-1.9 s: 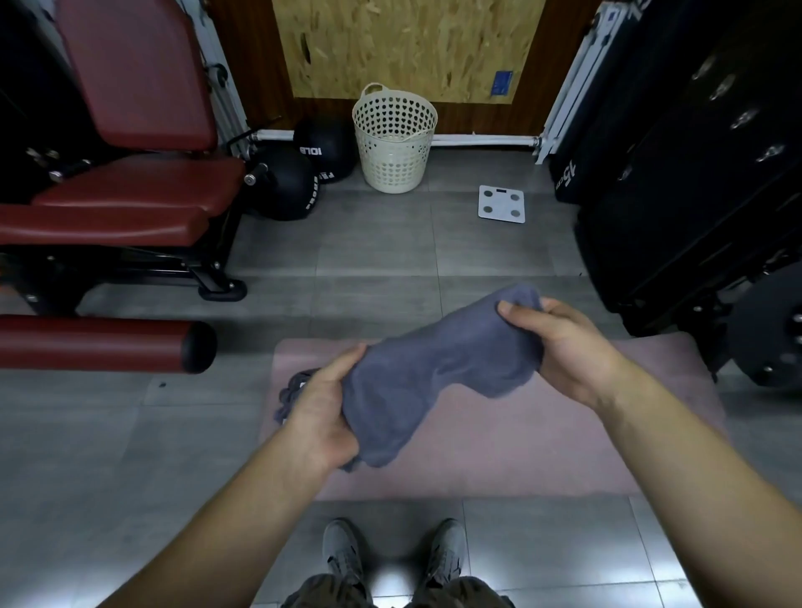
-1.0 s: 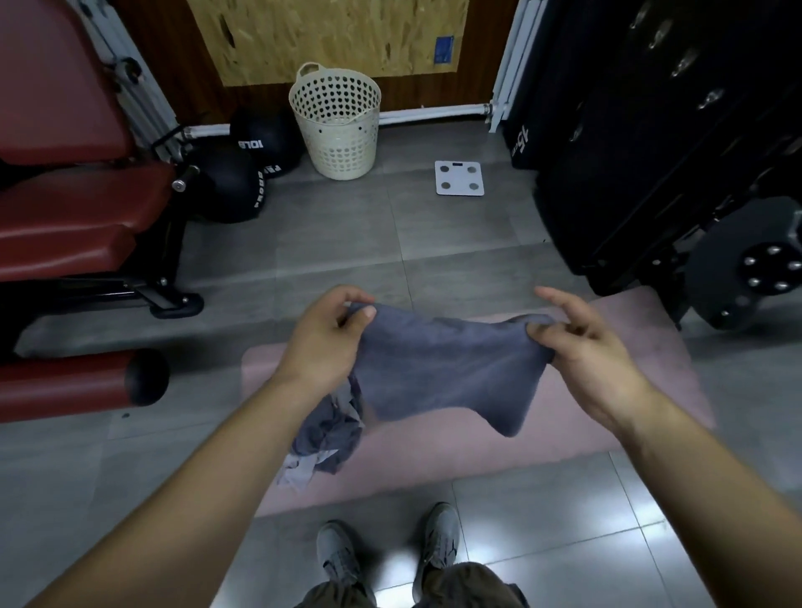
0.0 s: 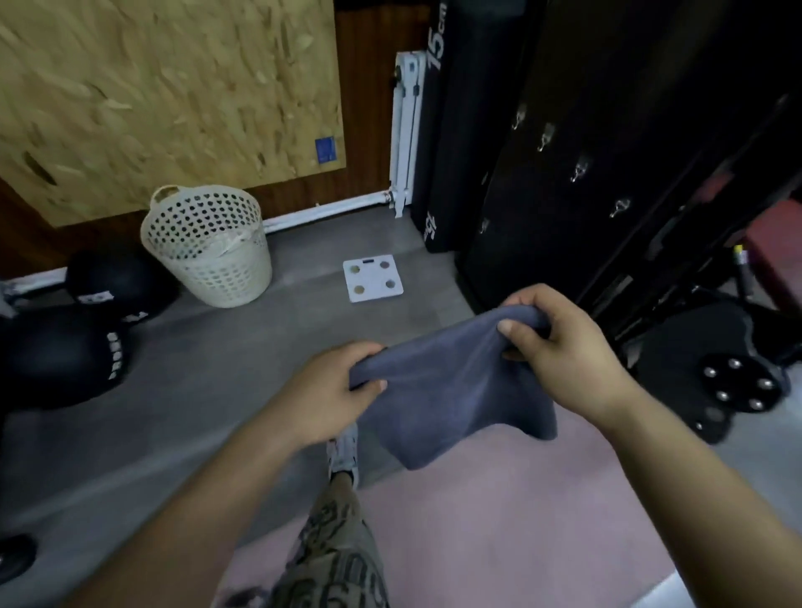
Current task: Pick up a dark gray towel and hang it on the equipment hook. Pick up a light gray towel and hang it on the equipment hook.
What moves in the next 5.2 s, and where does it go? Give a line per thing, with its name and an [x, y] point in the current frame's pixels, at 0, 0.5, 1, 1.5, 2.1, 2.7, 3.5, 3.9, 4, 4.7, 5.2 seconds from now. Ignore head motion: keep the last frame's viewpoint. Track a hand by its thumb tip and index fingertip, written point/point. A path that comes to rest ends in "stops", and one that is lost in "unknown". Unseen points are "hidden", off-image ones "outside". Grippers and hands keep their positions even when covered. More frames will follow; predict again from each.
dark gray towel: [449, 382] [444, 103] [500, 14] [475, 122] [496, 160] [500, 159] [496, 163] [497, 165] [499, 167] [497, 175] [497, 175]
left hand: [378, 379]/[388, 376] [463, 28]/[458, 58] outside [500, 80]/[499, 80] [511, 128]/[510, 131] [507, 128]/[512, 122] [504, 132]/[514, 128] [503, 136]/[514, 133] [503, 139]/[513, 138] [477, 193]/[492, 197] [472, 306]/[494, 323]
right hand: [506, 323]/[505, 320] [483, 31]/[475, 26] outside [509, 86]/[513, 76] [521, 128]/[521, 128] [511, 140]/[520, 136] [504, 145]/[518, 135] [499, 154]/[518, 141] [496, 156]/[517, 144] [471, 235]/[489, 241] [411, 316]/[419, 342]

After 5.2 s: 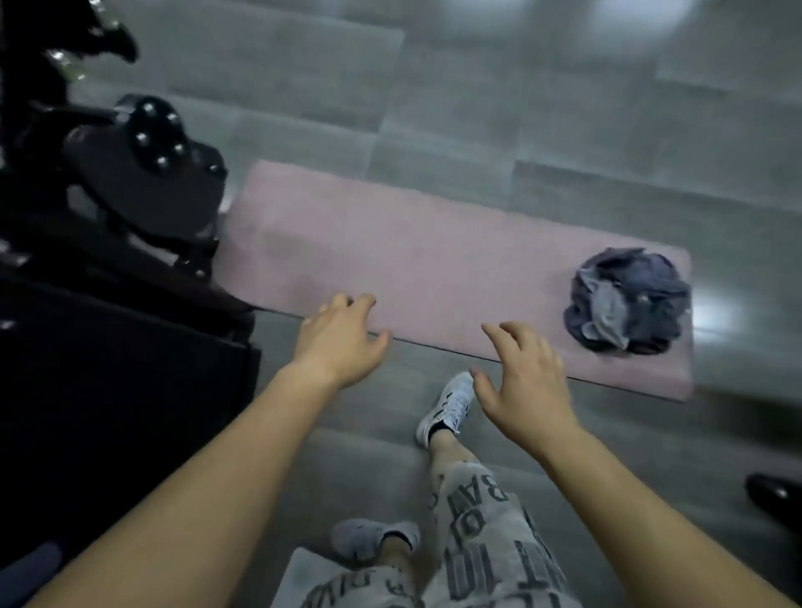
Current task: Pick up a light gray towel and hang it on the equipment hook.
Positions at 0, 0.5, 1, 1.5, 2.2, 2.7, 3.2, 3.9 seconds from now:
dark gray towel with white logo: [645, 291] [645, 291] [645, 291] [645, 291] [645, 291] [646, 292] [719, 233] outside
left hand: [389, 330]/[372, 302] [636, 157]/[617, 140] [741, 77]/[735, 69] [785, 99]/[789, 107] [708, 235]/[709, 249] [669, 284]/[670, 301] [755, 240]/[759, 241] outside
right hand: [475, 372]/[487, 332] [642, 279]/[662, 257] [697, 186]/[717, 187] [684, 150]/[696, 168] [670, 227]/[674, 250] [659, 279]/[649, 299] [737, 234]/[735, 233] outside

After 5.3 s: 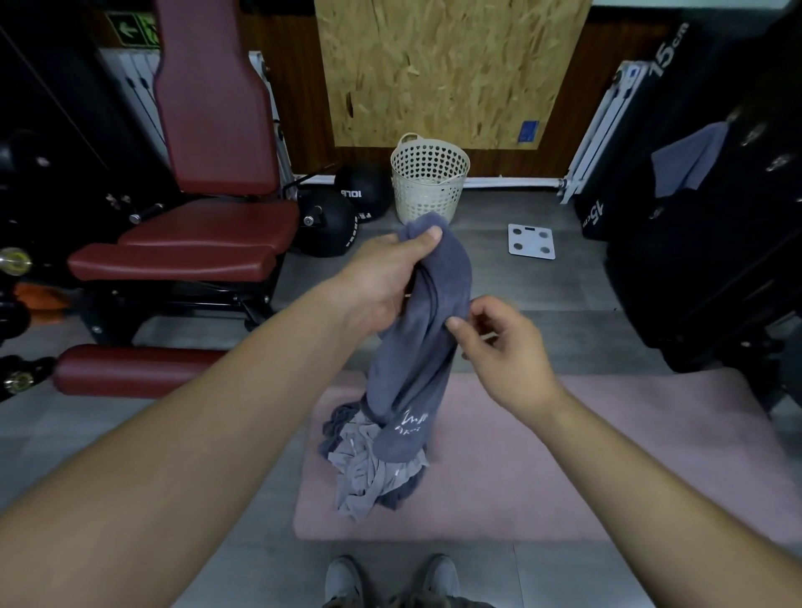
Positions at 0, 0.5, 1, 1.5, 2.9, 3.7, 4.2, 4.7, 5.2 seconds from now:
dark gray towel with white logo: [420, 338] [442, 390] [456, 393] [422, 383] [424, 384] [440, 403] [416, 384] [432, 374] [436, 400]
left hand: [436, 233]/[439, 241] [457, 337]/[446, 334] [457, 309]/[445, 298] [418, 332]/[422, 337] [425, 303]/[421, 308] [497, 362]/[453, 376] [442, 299]/[442, 300] [454, 269]/[447, 280] [464, 324]/[447, 279]
right hand: [451, 320]/[462, 330] [467, 264]/[468, 277] [472, 308]/[451, 317] [427, 325]/[424, 330] [446, 305]/[459, 326] [465, 273]/[482, 284] [450, 297]/[445, 305] [463, 303]/[453, 309] [463, 295]/[451, 306]

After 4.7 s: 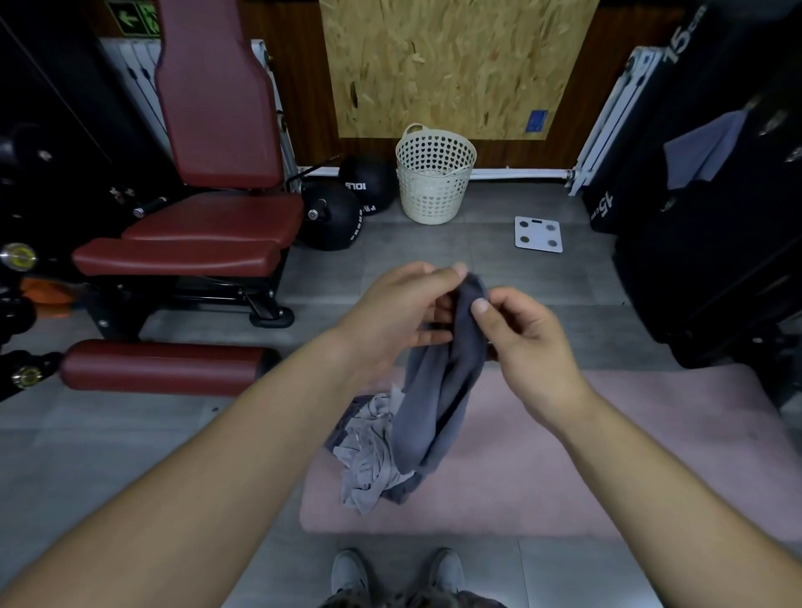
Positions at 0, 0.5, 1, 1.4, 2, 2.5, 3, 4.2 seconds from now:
dark gray towel with white logo: [441, 376] [446, 405] [449, 390] [462, 369] [444, 403] [415, 389] [406, 387] [450, 406]
left hand: [466, 270]/[459, 281] [475, 327]/[459, 281] [477, 292]/[481, 266] [434, 278]/[442, 333] [446, 366]/[470, 343] [423, 304]/[446, 311] [439, 304]/[447, 312] [454, 336]/[452, 333]
right hand: [475, 305]/[465, 312] [475, 297]/[462, 308] [477, 289]/[465, 304] [473, 305]/[474, 311] [483, 300]/[488, 312] [446, 310]/[412, 329] [415, 332]/[422, 271] [472, 348]/[499, 349]

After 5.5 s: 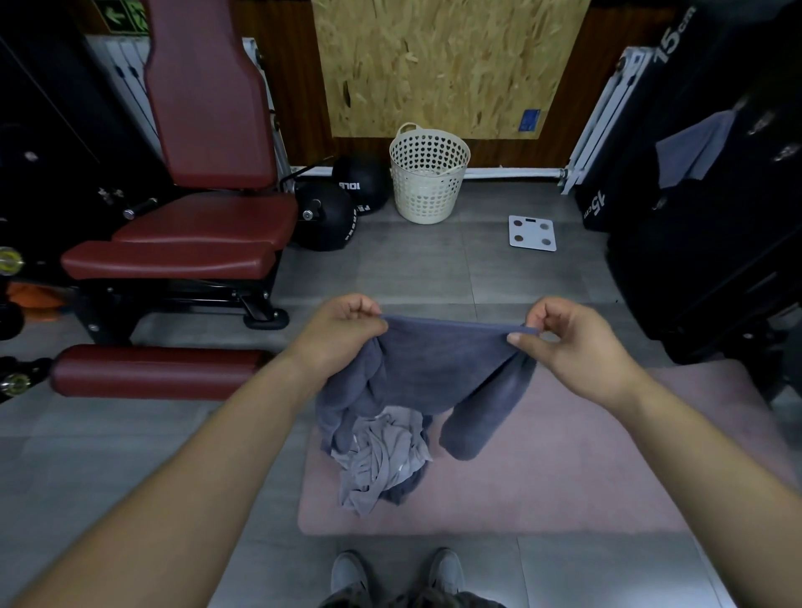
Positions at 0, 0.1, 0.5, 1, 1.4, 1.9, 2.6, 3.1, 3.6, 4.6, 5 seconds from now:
dark gray towel with white logo: [432, 370] [433, 376] [451, 409] [460, 386] [469, 405] [476, 408] [486, 389] [460, 413] [446, 422] [466, 430] [436, 402]
left hand: [383, 326]/[381, 324] [385, 340]/[388, 330] [458, 341]/[460, 342] [373, 315]/[378, 317] [471, 354]/[463, 350] [404, 363]/[408, 326] [422, 378]/[415, 360] [460, 355]/[454, 357] [452, 366]/[455, 355] [461, 365]/[468, 350] [413, 310]/[426, 300]
right hand: [510, 337]/[535, 340] [503, 340]/[532, 344] [477, 351]/[511, 356] [511, 364]/[533, 381] [505, 357]/[508, 360] [512, 371]/[528, 389] [519, 365]/[551, 374] [497, 356]/[488, 348] [514, 403]/[492, 356] [456, 344]/[475, 356] [469, 381]/[487, 386]

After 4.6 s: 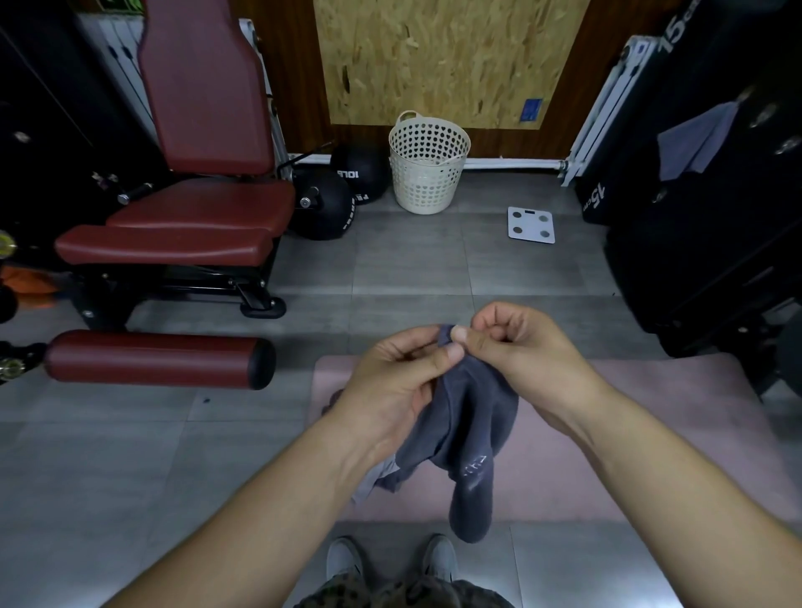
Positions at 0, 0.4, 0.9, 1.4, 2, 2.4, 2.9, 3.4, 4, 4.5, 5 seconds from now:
dark gray towel with white logo: [461, 414] [432, 386] [409, 372] [401, 392] [397, 385] [397, 390] [400, 387] [418, 401] [423, 427] [405, 446] [393, 409]
left hand: [458, 349]/[465, 335] [410, 294]/[424, 283] [293, 251]/[300, 245] [270, 284]/[275, 278] [237, 320]/[240, 319] [231, 332]/[235, 331] [237, 338]/[231, 338] [295, 364]/[303, 363] [416, 396]/[423, 391] [416, 403]/[427, 390] [368, 359]/[375, 345]
right hand: [453, 328]/[472, 340] [465, 365]/[483, 371] [502, 398]/[542, 396] [532, 421]/[551, 429] [540, 385]/[553, 386] [543, 379]/[549, 377] [552, 337]/[549, 347] [548, 346]/[547, 347] [429, 386]/[429, 406] [453, 387]/[445, 393] [464, 435]/[454, 424]

